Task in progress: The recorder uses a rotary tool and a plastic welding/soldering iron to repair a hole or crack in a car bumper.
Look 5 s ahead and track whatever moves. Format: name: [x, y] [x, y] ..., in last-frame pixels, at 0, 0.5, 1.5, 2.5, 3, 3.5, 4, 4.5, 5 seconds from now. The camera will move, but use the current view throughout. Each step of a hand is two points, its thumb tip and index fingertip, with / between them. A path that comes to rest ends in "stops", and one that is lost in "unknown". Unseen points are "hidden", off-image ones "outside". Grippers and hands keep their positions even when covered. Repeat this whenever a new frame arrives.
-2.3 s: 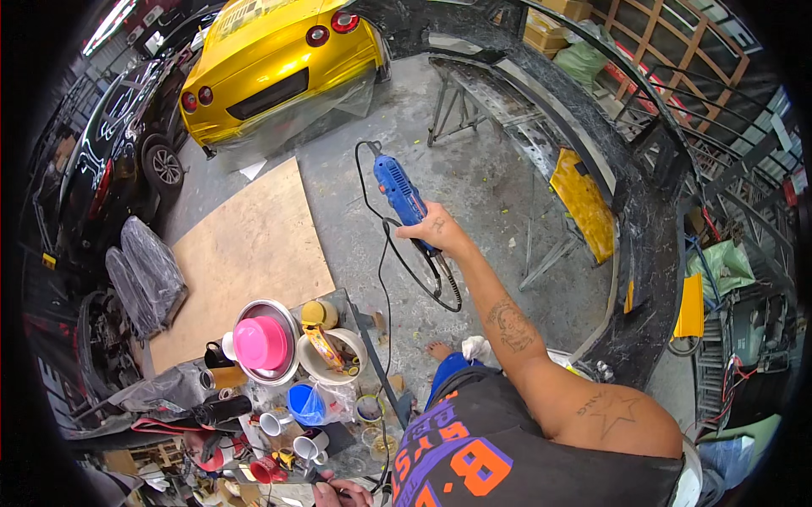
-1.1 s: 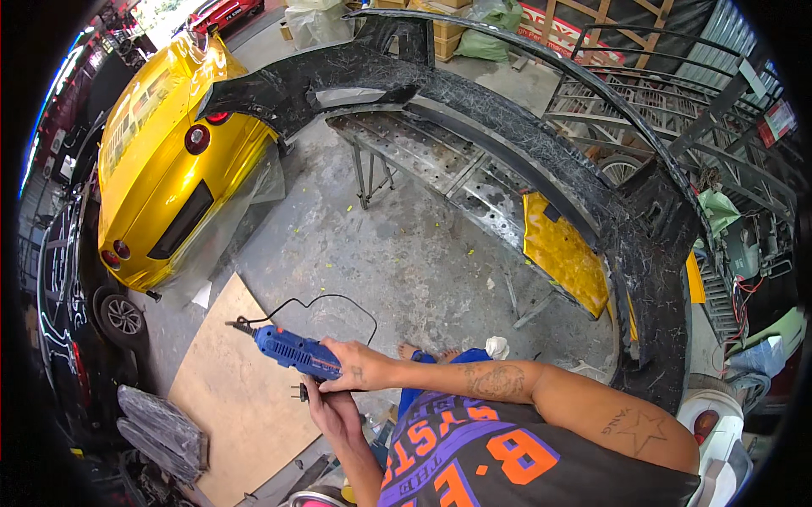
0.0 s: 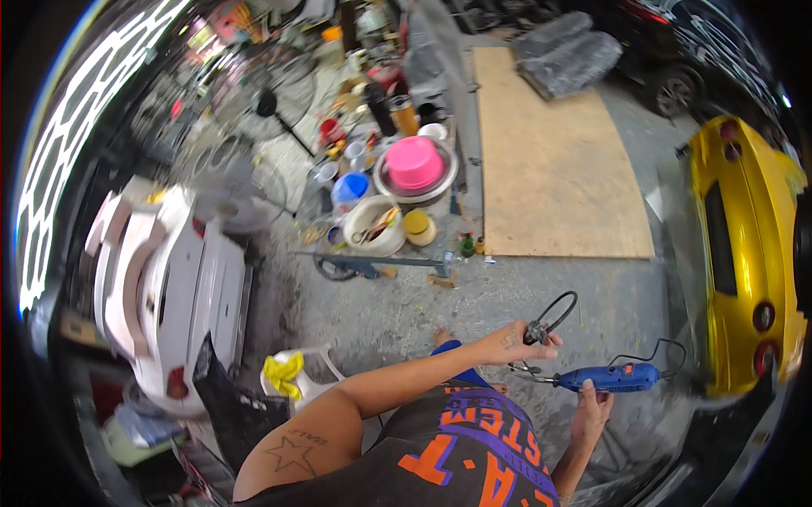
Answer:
blue rotary tool: [609, 378] [444, 306] [367, 381] [378, 383] [381, 411] [462, 428] [499, 446] outside outside
yellow cloth: [284, 373] [284, 373] [284, 373] [289, 376] [314, 360] [440, 503] outside [486, 506] [486, 506]
black power plug with cord: [534, 333] [423, 329] hidden hidden hidden [500, 398] [520, 402] [530, 474] [488, 491]
rotary tool flex-shaft handpiece: hidden hidden hidden hidden hidden hidden hidden [532, 488] [518, 473]
left hand: [552, 354]/[551, 346] [423, 344]/[426, 326] [387, 404]/[392, 411] [399, 378]/[409, 375] [407, 391]/[420, 383] [475, 393]/[485, 378] [497, 410]/[497, 396] [505, 486]/[509, 475] [483, 500]/[484, 497]
right hand: [589, 384]/[603, 372] [447, 316]/[458, 302] [314, 326]/[321, 329] [295, 368]/[296, 364] [304, 365]/[311, 367] [422, 499]/[425, 505] outside [480, 483]/[478, 474] outside/[490, 502]

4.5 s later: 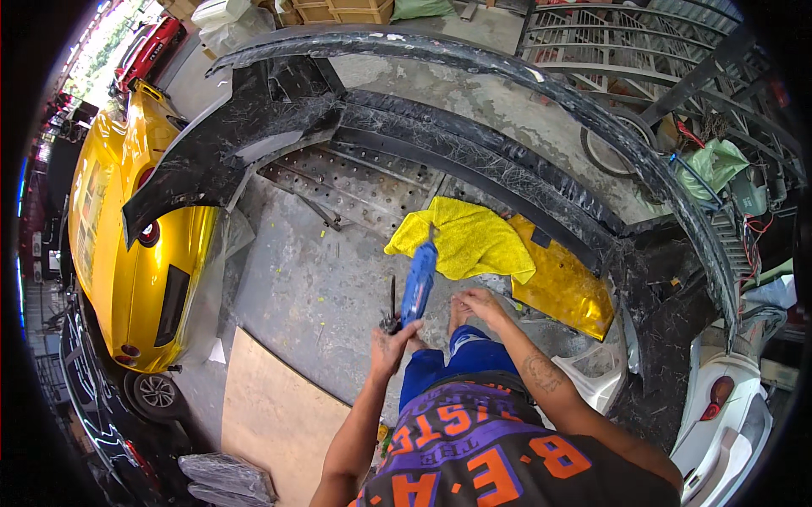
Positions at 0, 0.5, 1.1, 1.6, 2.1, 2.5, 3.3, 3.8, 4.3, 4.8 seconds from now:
blue rotary tool: [419, 281] [441, 233] [457, 235] [450, 240] [450, 240] [450, 240] [450, 240] [443, 257] [428, 247] [431, 243]
black power plug with cord: [388, 324] [454, 275] [327, 375] [330, 372] [328, 343] [219, 313] [398, 251] [397, 245] [396, 240] [343, 366]
rotary tool flex-shaft handpiece: [393, 294] [405, 316] [419, 339] [417, 350] [441, 338] [597, 331] [456, 293] [487, 301] [480, 255] [481, 241]
left hand: [419, 324]/[413, 327] [464, 266]/[463, 263] [338, 362]/[349, 360] [342, 358]/[355, 351] [347, 338]/[362, 335] [229, 313]/[237, 308] [399, 260]/[408, 244] [426, 252]/[439, 239] [406, 259]/[404, 232] [354, 360]/[346, 363]
right hand: [459, 293]/[458, 298] [453, 257]/[457, 255] [478, 258]/[484, 249] [452, 290]/[462, 281] [438, 334]/[434, 337] [537, 358]/[540, 339] [458, 305]/[469, 297] [487, 320]/[491, 323] [470, 273]/[483, 269] [449, 267]/[461, 250]

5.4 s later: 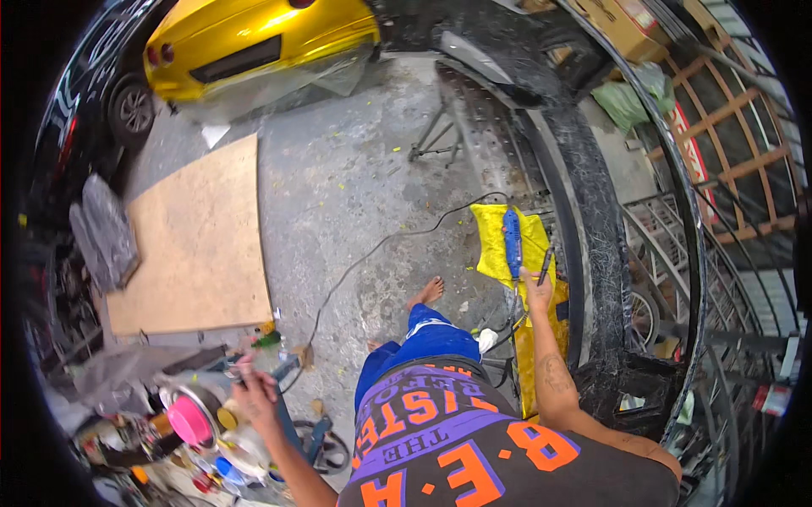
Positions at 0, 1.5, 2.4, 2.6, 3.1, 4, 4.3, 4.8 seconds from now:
white mug with spoon: hidden hidden [235, 487] [235, 487] [235, 487] [185, 444] [188, 430] [192, 434]
black power plug with cord: [237, 374] [217, 473] [264, 500] [289, 466] [336, 426] [362, 439] [373, 446] [379, 438]
rotary tool flex-shaft handpiece: [546, 265] [472, 366] [362, 424] [330, 442] [353, 430] [383, 449] [397, 459] [403, 451]
left hand: [245, 366]/[253, 359] [216, 477]/[219, 463] [252, 499]/[257, 489] [294, 472]/[299, 468] [250, 486]/[246, 495] [195, 433]/[186, 436] [197, 415]/[190, 425] [205, 455]/[207, 455]
right hand: [518, 270]/[531, 276] [453, 356]/[452, 356] [357, 437]/[364, 433] [327, 455]/[315, 440] [345, 438]/[349, 428] [368, 455]/[375, 437] [379, 462]/[387, 446] [385, 455]/[394, 440]

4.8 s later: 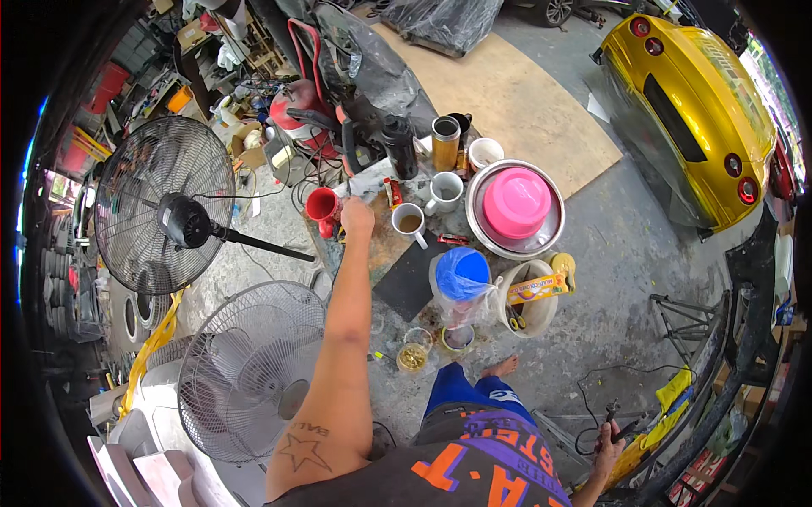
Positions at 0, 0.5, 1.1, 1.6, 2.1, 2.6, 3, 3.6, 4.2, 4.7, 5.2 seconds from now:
yellow extension cord socket: [344, 233] [354, 258] [372, 303] [396, 380] [426, 373] [458, 348] [432, 329] [449, 342] [448, 340] [458, 340] [471, 342]
black power plug with cord: [612, 411] [606, 418] [609, 393] [611, 387] [613, 385] [605, 385] [600, 388] [571, 390] [521, 387] [517, 379] [514, 362]
rotary tool flex-shaft handpiece: [624, 431] [625, 435] [627, 409] [630, 397] [631, 396] [625, 397] [621, 395] [595, 395] [529, 384] [536, 373] [528, 364]
left hand: [366, 202]/[363, 204] [360, 196]/[361, 200] [366, 250]/[360, 259] [382, 333]/[379, 340] [425, 328]/[417, 338] [443, 314]/[445, 323] [410, 293]/[411, 299] [438, 306]/[433, 305] [453, 341]/[433, 326] [452, 337]/[450, 325] [462, 340]/[464, 326]
right hand: [607, 424]/[608, 420] [603, 431]/[605, 424] [610, 407]/[607, 405] [612, 400]/[611, 392] [613, 397]/[612, 389] [606, 398]/[605, 391] [601, 399]/[600, 392] [579, 401]/[577, 397] [524, 391]/[527, 388] [529, 389]/[526, 385] [524, 373]/[526, 372]

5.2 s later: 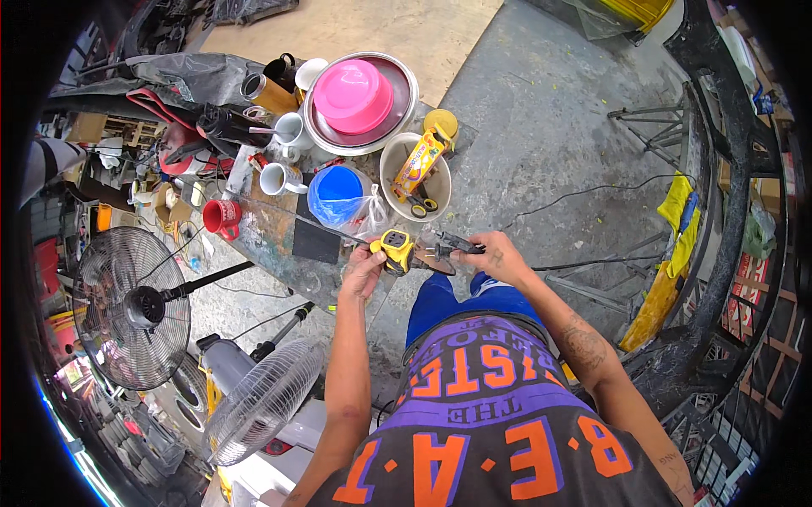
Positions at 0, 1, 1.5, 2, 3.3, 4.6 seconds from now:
yellow extension cord socket: [396, 250] [407, 254] [407, 256] [407, 255] [411, 260] [395, 241]
black power plug with cord: [443, 250] [436, 253] [431, 257] [431, 258] [436, 267] [416, 243]
rotary tool flex-shaft handpiece: [461, 243] [460, 251] [454, 253] [454, 253] [453, 269] [579, 243]
left hand: [385, 253]/[384, 238] [396, 257]/[395, 243] [397, 259]/[393, 245] [398, 260]/[395, 246] [401, 258]/[401, 249] [383, 256]/[378, 251]
right hand: [459, 256]/[466, 253] [455, 261]/[467, 257] [447, 263]/[460, 259] [446, 264]/[459, 261] [447, 281]/[459, 273] [556, 246]/[551, 242]

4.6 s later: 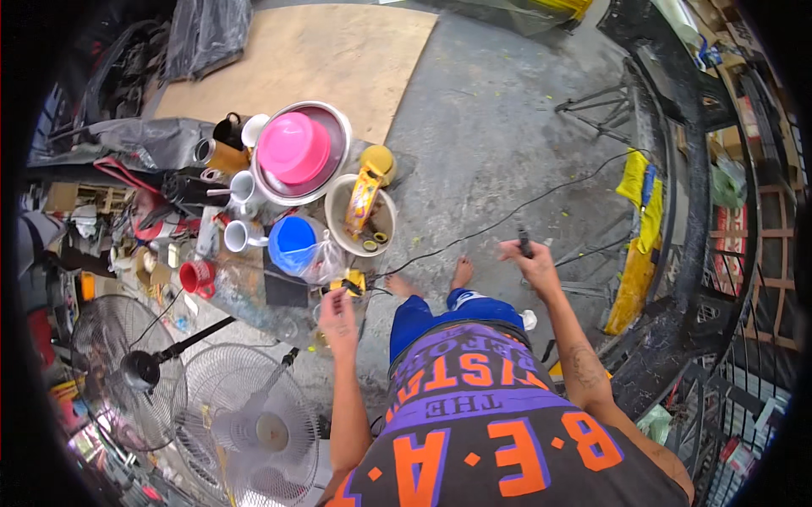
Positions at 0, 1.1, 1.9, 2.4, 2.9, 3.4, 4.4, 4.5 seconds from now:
blue rotary tool: [648, 185] [648, 185] [630, 177] [627, 175] [634, 181] [635, 188] [579, 251] [580, 263]
rotary tool flex-shaft handpiece: [525, 243] [679, 280] [654, 303] [640, 320] [641, 323] [635, 327] [582, 360] [564, 384]
left hand: [343, 299]/[338, 295] [589, 170]/[595, 164] [618, 153]/[628, 167] [615, 153]/[625, 166] [619, 157]/[629, 170] [619, 169]/[629, 179] [557, 241]/[562, 231] [558, 261]/[556, 248]
right hand: [503, 251]/[498, 250] [677, 262]/[662, 264] [661, 292]/[648, 284] [644, 299]/[637, 292] [643, 304]/[636, 295] [640, 309]/[632, 303] [577, 367]/[582, 357] [566, 381]/[571, 373]

